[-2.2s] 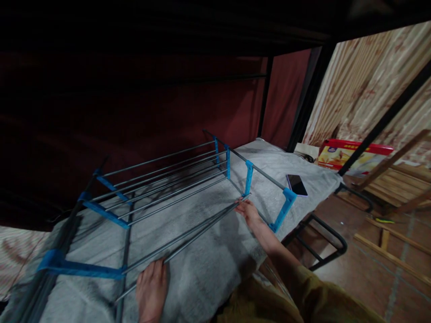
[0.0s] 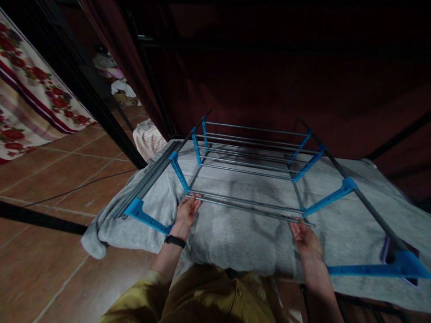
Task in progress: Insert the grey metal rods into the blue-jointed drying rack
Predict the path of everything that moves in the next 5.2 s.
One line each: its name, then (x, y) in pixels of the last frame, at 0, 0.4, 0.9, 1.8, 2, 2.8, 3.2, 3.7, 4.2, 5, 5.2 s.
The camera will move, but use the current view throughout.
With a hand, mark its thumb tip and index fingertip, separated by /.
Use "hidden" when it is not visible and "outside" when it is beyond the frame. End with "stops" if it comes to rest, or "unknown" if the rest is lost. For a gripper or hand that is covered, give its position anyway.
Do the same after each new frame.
grey metal rod: (244, 209) (243, 209) (242, 209) (243, 208) (243, 209) (241, 208) (240, 207) (235, 201) (221, 191) (206, 178) (205, 175)
left hand: (195, 197)/(193, 196) (197, 199)/(195, 197) (202, 200)/(200, 197) (202, 202)/(200, 201) (202, 203)/(202, 200) (201, 204)/(201, 201) (209, 200)/(207, 197) (224, 196)/(220, 194) (234, 197)/(230, 192) (234, 197)/(228, 189) (237, 202)/(232, 193)
right hand: (299, 223)/(304, 225) (298, 223)/(302, 226) (293, 222)/(297, 222) (294, 216)/(298, 222) (293, 217)/(297, 220) (297, 219)/(298, 219) (300, 223)/(300, 222) (297, 226)/(299, 224) (279, 223)/(282, 222) (260, 225)/(261, 224) (255, 225)/(255, 224)

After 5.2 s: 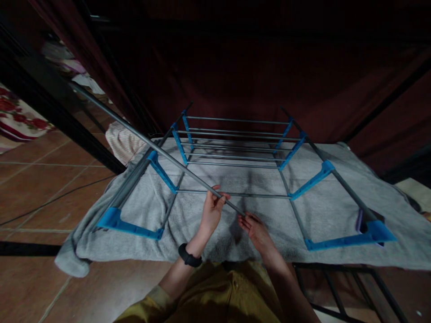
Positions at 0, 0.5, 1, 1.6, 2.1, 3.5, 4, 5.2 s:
grey metal rod: (191, 173) (196, 152) (261, 167) (248, 200) (230, 207) (232, 210) (233, 209) (237, 204)
left hand: (226, 197)/(220, 189) (224, 199)/(223, 190) (219, 202)/(224, 197) (205, 211)/(216, 205) (205, 212)/(212, 207) (208, 213)/(215, 208) (206, 214)/(213, 208) (205, 210)/(207, 207)
right hand: (246, 217)/(246, 216) (247, 218)/(247, 215) (256, 215)/(255, 212) (266, 211)/(267, 208) (271, 212)/(273, 211) (273, 213)/(274, 214) (272, 214)/(274, 214) (295, 200)/(295, 201)

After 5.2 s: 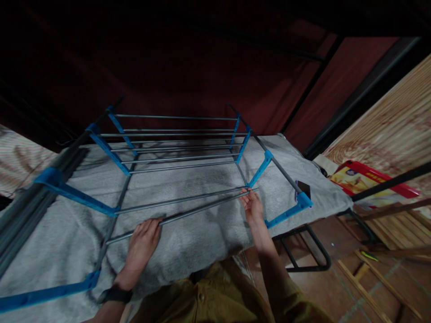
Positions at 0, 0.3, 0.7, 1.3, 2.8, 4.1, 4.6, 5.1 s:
grey metal rod: (197, 210) (200, 207) (208, 198) (218, 192) (227, 190) (236, 183) (239, 179) (234, 175)
left hand: (160, 227)/(163, 222) (160, 228)/(161, 224) (159, 228)/(159, 224) (168, 229)/(167, 223) (177, 232)/(175, 228) (183, 236)/(183, 231) (193, 240)/(193, 239) (200, 241)/(198, 239)
right hand: (250, 191)/(250, 192) (252, 185)/(253, 188) (260, 171)/(259, 171) (260, 167)/(259, 163) (258, 167)/(258, 163) (243, 177)/(243, 173) (236, 182)/(235, 176) (223, 195)/(222, 186)

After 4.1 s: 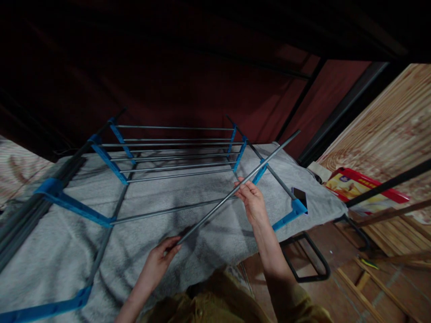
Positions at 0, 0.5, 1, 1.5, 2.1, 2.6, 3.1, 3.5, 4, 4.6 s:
grey metal rod: (234, 191) (236, 186) (232, 183) (229, 181) (226, 178) (222, 175) (207, 176) (162, 186) (138, 202) (147, 210)
left hand: (182, 246)/(181, 241) (192, 250)/(192, 249) (198, 251)/(196, 249) (203, 248)/(202, 245) (208, 247)/(206, 243) (201, 239)/(202, 235) (191, 218)/(191, 215) (191, 213)/(187, 203) (186, 213)/(184, 209) (183, 213)/(179, 210)
right hand: (241, 185)/(240, 180) (234, 190)/(233, 184) (221, 202)/(220, 194) (215, 210)/(215, 200) (212, 216)/(213, 202) (215, 218)/(214, 204) (216, 221)/(211, 209) (219, 225)/(208, 215) (223, 224)/(211, 217) (236, 219)/(231, 213)

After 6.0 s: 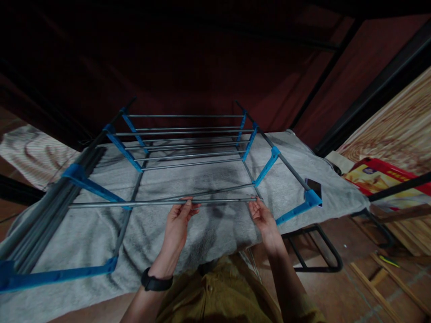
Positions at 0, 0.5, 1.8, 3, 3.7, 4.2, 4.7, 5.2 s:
grey metal rod: (180, 202) (191, 203) (200, 203) (210, 203) (211, 205) (209, 205) stops
left hand: (192, 202)/(191, 200) (181, 202)/(182, 202) (163, 204)/(164, 210) (184, 212)/(187, 214) (188, 215)/(195, 208) (187, 214)/(194, 209) (185, 215)/(193, 208) (176, 216)/(186, 209)
right hand: (258, 200)/(259, 200) (260, 198)/(261, 198) (254, 198)/(256, 197) (249, 201)/(252, 201) (249, 201)/(252, 199) (249, 200)/(250, 199) (249, 199)/(250, 198) (252, 193)/(251, 192)

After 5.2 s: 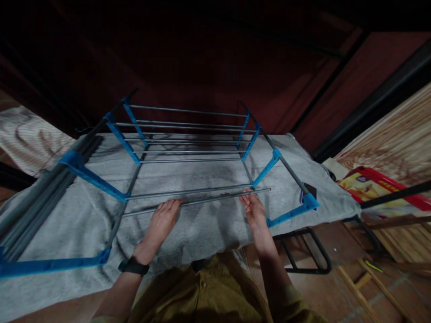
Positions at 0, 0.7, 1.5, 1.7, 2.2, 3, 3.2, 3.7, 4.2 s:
grey metal rod: (204, 201) (207, 199) (203, 199) (203, 199) (200, 200) (204, 197) (206, 195) (206, 190) (207, 189)
left hand: (173, 212)/(183, 205) (180, 212)/(180, 208) (180, 213)/(179, 208) (180, 213)/(180, 208) (177, 213)/(176, 210) (181, 212)/(182, 207) (185, 210)/(186, 206) (189, 205)/(190, 201) (190, 204)/(190, 200)
right hand: (250, 193)/(249, 192) (255, 188)/(256, 190) (255, 181)/(255, 183) (252, 181)/(253, 182) (247, 181)/(249, 188) (243, 180)/(243, 179) (238, 180)/(237, 178) (221, 182)/(220, 180) (214, 185)/(213, 182)

